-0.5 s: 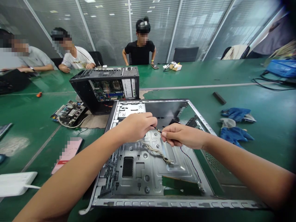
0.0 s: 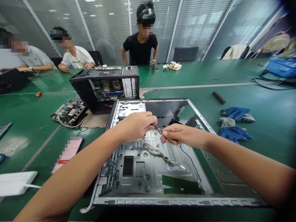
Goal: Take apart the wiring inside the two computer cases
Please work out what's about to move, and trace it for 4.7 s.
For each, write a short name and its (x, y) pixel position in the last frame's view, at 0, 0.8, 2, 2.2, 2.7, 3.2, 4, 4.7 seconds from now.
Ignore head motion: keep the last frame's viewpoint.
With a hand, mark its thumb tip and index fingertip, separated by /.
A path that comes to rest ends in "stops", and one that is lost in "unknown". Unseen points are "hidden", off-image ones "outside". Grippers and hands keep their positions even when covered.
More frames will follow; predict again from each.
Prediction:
thin cable bundle with black sleeve: (160, 131) (160, 127) (161, 129) (160, 128) (156, 125) (157, 127) (158, 126) (160, 124)
left hand: (152, 126)/(152, 128) (149, 119)/(149, 121) (149, 120)/(151, 122) (150, 120)/(151, 123) (151, 120)/(152, 123) (151, 120)/(153, 124) (153, 123)/(156, 125) (156, 121)/(156, 124)
right hand: (160, 134)/(164, 144) (159, 126)/(152, 135) (158, 124)/(154, 136) (156, 121)/(157, 140) (154, 126)/(162, 138) (155, 127)/(161, 140) (157, 126)/(168, 140) (160, 124)/(172, 137)

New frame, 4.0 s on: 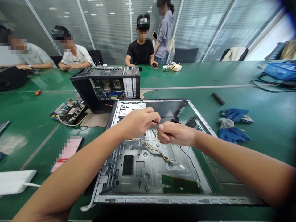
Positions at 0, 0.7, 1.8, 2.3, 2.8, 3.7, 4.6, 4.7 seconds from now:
right hand: (158, 126)/(168, 140) (161, 123)/(172, 136) (157, 124)/(160, 138) (155, 129)/(164, 137) (155, 128)/(167, 135) (156, 129)/(169, 135) (158, 126)/(170, 132) (157, 126)/(170, 133)

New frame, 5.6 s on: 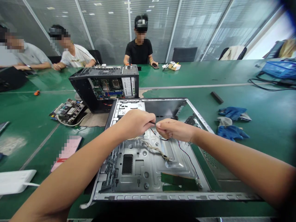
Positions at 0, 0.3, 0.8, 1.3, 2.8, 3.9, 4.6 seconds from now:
right hand: (154, 126)/(167, 132) (156, 125)/(168, 132) (153, 127)/(167, 133) (153, 126)/(164, 133) (155, 129)/(165, 137) (157, 128)/(163, 138) (155, 130)/(164, 141)

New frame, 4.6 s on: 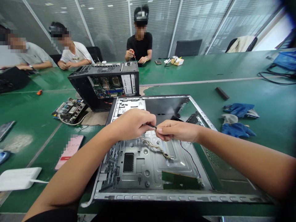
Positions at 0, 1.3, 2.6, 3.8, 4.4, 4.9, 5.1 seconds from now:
left hand: (150, 126)/(152, 129) (147, 128)/(150, 131) (149, 130)/(150, 132) (148, 131)/(150, 134) stops
right hand: (155, 130)/(164, 141) (153, 131)/(162, 140) (152, 134)/(162, 142) (155, 138)/(165, 145) stops

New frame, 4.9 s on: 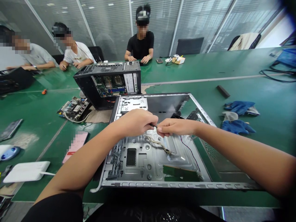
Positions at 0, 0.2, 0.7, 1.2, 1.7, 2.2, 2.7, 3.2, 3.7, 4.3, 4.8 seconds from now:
thin cable bundle with black sleeve: (156, 126) (156, 127) (156, 127) (154, 126) (154, 125) (155, 125) (155, 124) (156, 121) (157, 121) (160, 121) (157, 122)
left hand: (150, 126)/(151, 128) (150, 126)/(151, 129) (153, 129)/(151, 129) (152, 127)/(151, 127) (148, 125)/(150, 127) (149, 125)/(150, 127) (150, 123)/(153, 126) (152, 120)/(154, 122) (154, 120)/(155, 123) (157, 118)/(159, 121) (153, 121)/(155, 124)
right hand: (156, 132)/(166, 138) (156, 132)/(166, 139) (157, 131)/(167, 138) (156, 129)/(166, 135) (154, 129)/(164, 135) (156, 130)/(165, 135) (155, 128)/(164, 136) (156, 121)/(160, 132) (156, 124)/(161, 131) (160, 123)/(160, 138) (156, 125)/(166, 134)

